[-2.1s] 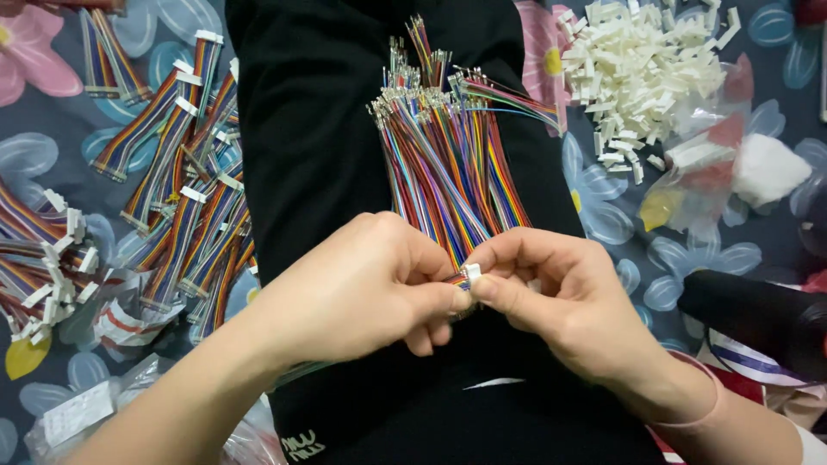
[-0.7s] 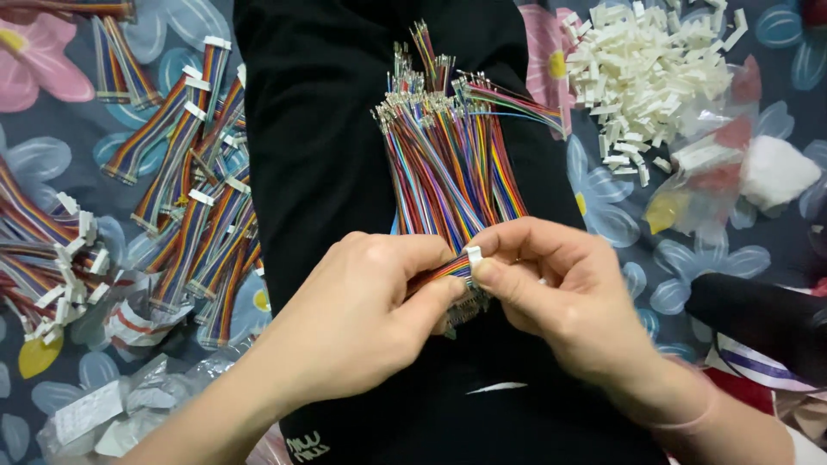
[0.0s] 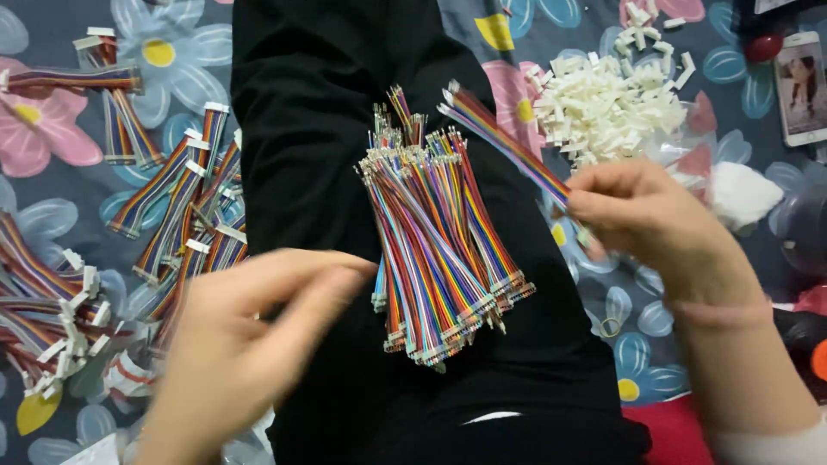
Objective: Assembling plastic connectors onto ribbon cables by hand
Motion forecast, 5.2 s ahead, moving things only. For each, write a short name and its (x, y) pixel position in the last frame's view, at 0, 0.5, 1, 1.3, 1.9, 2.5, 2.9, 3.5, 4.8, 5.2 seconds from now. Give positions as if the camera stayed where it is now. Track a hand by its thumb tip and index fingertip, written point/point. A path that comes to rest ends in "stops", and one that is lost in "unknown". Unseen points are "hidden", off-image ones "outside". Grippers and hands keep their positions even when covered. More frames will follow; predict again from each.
rainbow ribbon cable: (514, 154) (442, 203) (411, 240) (397, 278) (418, 363) (417, 376) (422, 365) (400, 368) (375, 366) (367, 374)
white plastic connector: hidden hidden hidden hidden hidden hidden hidden (468, 301) (470, 322) (467, 321)
left hand: (347, 282)/(368, 276) (472, 270)/(443, 293) (420, 226)/(445, 211) (357, 201)/(391, 189) (477, 309)/(481, 324) (473, 307)/(485, 317) (470, 299)/(482, 302) (465, 352)/(483, 348) (454, 345)/(443, 370) (452, 349)/(438, 366)
right hand: (567, 206)/(561, 214) (464, 325)/(471, 369) (459, 349)/(488, 387) (455, 371)/(498, 397) (503, 247)/(540, 325) (480, 259)/(451, 283) (493, 251)/(458, 275) (476, 311)/(449, 280) (478, 325)/(460, 316) (473, 322)/(457, 312)

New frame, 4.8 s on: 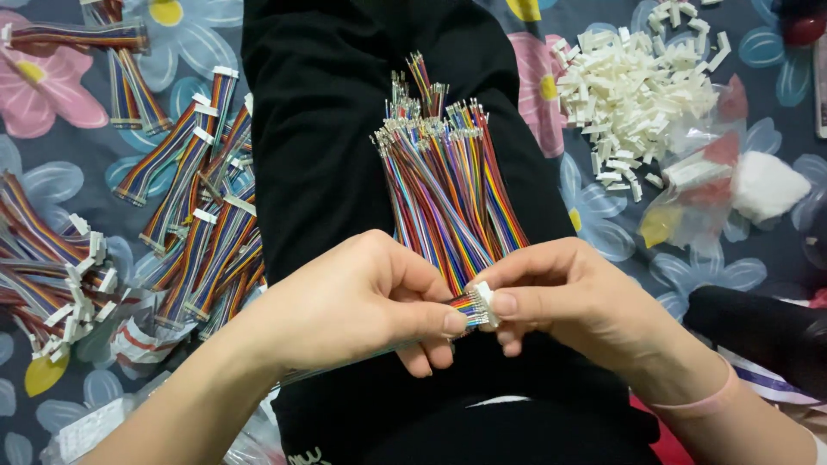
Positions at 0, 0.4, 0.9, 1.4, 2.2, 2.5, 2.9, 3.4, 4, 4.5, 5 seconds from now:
rainbow ribbon cable: (388, 342) (379, 351) (381, 351) (379, 350) (381, 343) (392, 335) (393, 338) (437, 292) hidden hidden hidden
white plastic connector: (485, 304) (481, 302) (484, 306) (480, 298) (476, 303) (479, 294) (476, 302) (480, 270) hidden hidden hidden
handful of white plastic connectors: hidden hidden hidden hidden hidden hidden hidden hidden hidden (680, 119) (647, 182)
left hand: (469, 326)/(456, 350) (467, 330)/(452, 346) (467, 331)/(454, 353) (468, 323)/(453, 346) (466, 320)/(451, 340) (477, 315)/(464, 343) (465, 315)/(437, 357) (471, 292)/(432, 319) (249, 244)/(241, 210) (507, 318)/(501, 247) (478, 279)/(475, 270)
right hand: (493, 307)/(473, 297) (488, 303)/(471, 292) (494, 308)/(473, 295) (487, 302)/(473, 290) (481, 309)/(475, 303) (481, 304)/(477, 298) (477, 311)/(474, 307) (481, 283)/(479, 275) (606, 96)/(612, 80) (686, 77)/(673, 89) (662, 143)/(641, 128)

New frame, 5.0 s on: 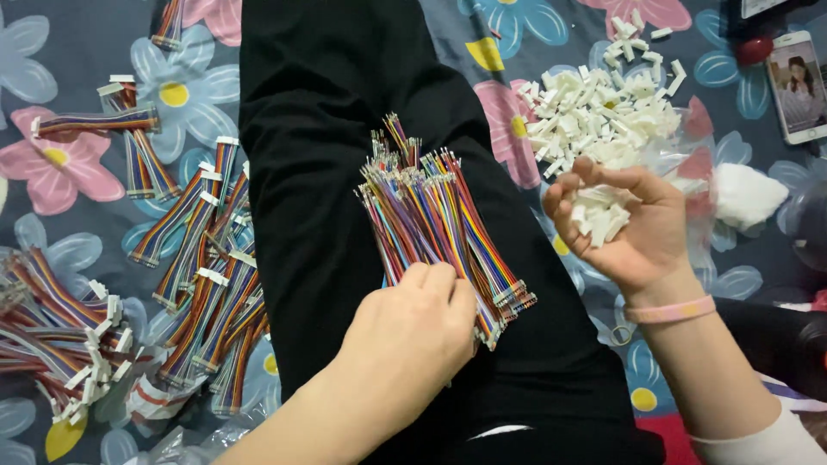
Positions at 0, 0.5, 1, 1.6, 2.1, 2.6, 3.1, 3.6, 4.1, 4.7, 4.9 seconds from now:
rainbow ribbon cable: (420, 252) (449, 252) (415, 277) (430, 399) (414, 411) (414, 414) (416, 414) (407, 404) (406, 383) (396, 378) (380, 387)
handful of white plastic connectors: (601, 213) (561, 343) (525, 363) (547, 304) (533, 312) (528, 320) (522, 340) (521, 342) (522, 338) (509, 326) (508, 324)
left hand: (453, 317)/(449, 309) (464, 354)/(447, 341) (438, 280)/(462, 281) (488, 338)/(486, 370) (471, 351)/(484, 364) (479, 351)/(489, 360) (475, 352)/(488, 365) (466, 337)/(482, 351) (456, 329)/(472, 329) (447, 328)/(468, 324) (436, 338)/(451, 348)
right hand: (608, 178)/(588, 166) (499, 343)/(525, 377) (457, 372)/(482, 399) (467, 302)/(463, 337) (460, 317)/(449, 334) (462, 311)/(468, 341) (468, 304)/(463, 343) (477, 286)/(495, 342) (474, 283)/(507, 327) (502, 253)/(438, 277) (481, 288)/(446, 284)

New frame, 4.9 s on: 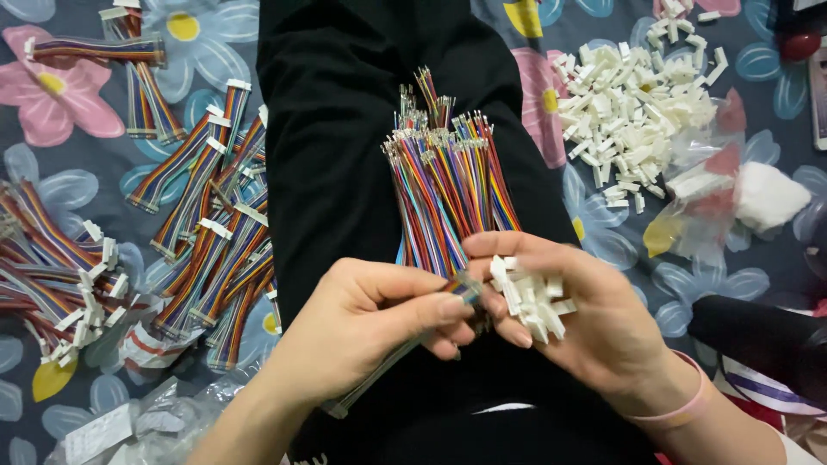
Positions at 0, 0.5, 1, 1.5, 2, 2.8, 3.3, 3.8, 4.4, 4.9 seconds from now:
rainbow ribbon cable: (399, 353) (403, 362) (401, 368) (389, 355) (387, 352) (383, 350) (390, 346) (395, 344) (402, 346) (413, 329)
handful of white plastic connectors: (534, 301) (537, 310) (536, 293) (552, 300) (547, 299) (541, 300) (544, 301) (535, 305) (541, 299) (544, 300)
white plastic connector: (500, 274) (480, 301) (480, 308) (490, 313) (484, 307) (476, 305) (478, 308) (471, 300) (481, 313) (480, 299)
left hand: (463, 308)/(475, 319) (480, 342)/(496, 347) (480, 355)/(481, 374) (467, 342)/(464, 359) (467, 336)/(454, 360) (465, 333)/(443, 358) (465, 327)/(441, 352) (456, 320)/(435, 351) (456, 320)/(403, 347) (469, 332)/(427, 365)
right hand: (511, 261)/(470, 254) (488, 304)/(475, 304) (485, 312)/(456, 267) (496, 316)/(484, 310) (492, 305)/(480, 300) (483, 307)/(475, 298) (481, 315)/(473, 300) (474, 309)/(471, 303) (483, 316)/(480, 308) (484, 304)/(485, 303)

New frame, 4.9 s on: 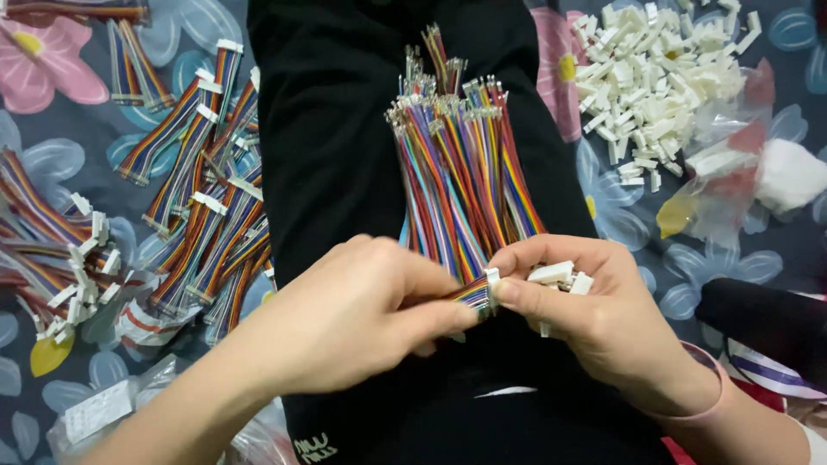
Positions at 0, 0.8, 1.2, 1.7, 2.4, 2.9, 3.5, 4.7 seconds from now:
rainbow ribbon cable: (420, 314) (426, 287) (398, 279) (233, 243) stops
rainbow ribbon cable: hidden hidden hidden hidden (494, 203) (434, 228) (451, 346) (439, 334)
handful of white plastic connectors: (558, 283) (550, 275) (555, 262) (604, 271) (558, 323) (551, 324) (599, 291) (556, 310)
white plastic connector: (492, 283) (490, 265) (465, 257) (262, 219) stops
left hand: (478, 316)/(434, 350) (456, 294)/(421, 310) (445, 283)/(458, 295) (492, 283)/(478, 260) (491, 297)/(523, 277) (477, 239)/(499, 261) (519, 301)/(513, 330) (498, 295)/(515, 311)
right hand: (494, 287)/(494, 285) (491, 274)/(486, 261) (489, 261)/(488, 250) (569, 219)/(531, 233) (485, 335)/(472, 338) (483, 346)/(471, 355) (524, 256)/(558, 320) (515, 252)/(540, 317)

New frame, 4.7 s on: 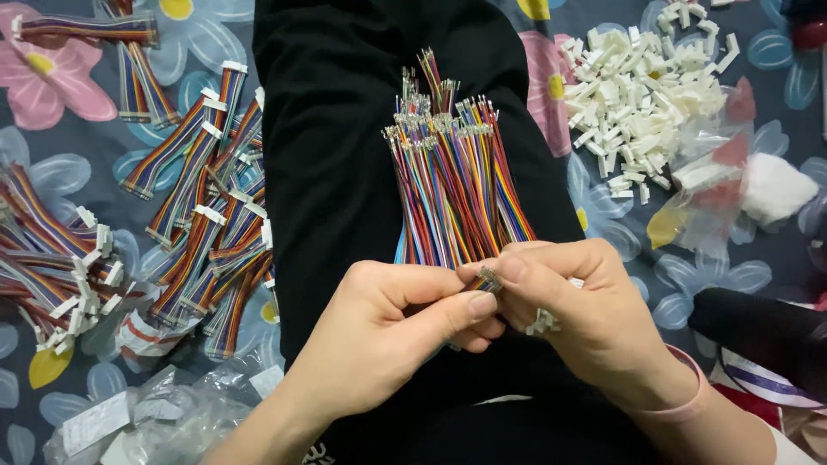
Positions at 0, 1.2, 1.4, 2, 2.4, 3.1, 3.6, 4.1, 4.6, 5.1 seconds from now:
rainbow ribbon cable: (433, 342) (435, 348) (431, 348) (417, 362) (398, 352) (412, 361) (387, 361) (388, 355) (395, 345) (390, 344)
handful of white plastic connectors: (543, 319) (540, 323) (538, 328) (536, 318) (538, 311) (542, 314) (559, 317) (559, 316) (546, 303) (537, 303)
white plastic connector: hidden hidden hidden (524, 283) (498, 275) (476, 302) (496, 312) (492, 312) (483, 307) (478, 292)
left hand: (488, 305)/(505, 320) (485, 308)/(499, 307) (481, 302)/(496, 305) (486, 333)/(504, 343) (465, 318)/(482, 329) (487, 345)/(495, 365) (473, 341)/(477, 358) (474, 334)/(472, 353) (473, 330)/(450, 357) (472, 312)/(454, 341)
right hand: (504, 264)/(529, 326) (506, 265)/(520, 310) (502, 267)/(524, 319) (488, 292)/(462, 275) (511, 280)/(459, 277) (484, 309)/(471, 306) (505, 316)/(484, 315) (503, 315)/(484, 306) (487, 309)/(479, 305) (478, 301)/(478, 302)

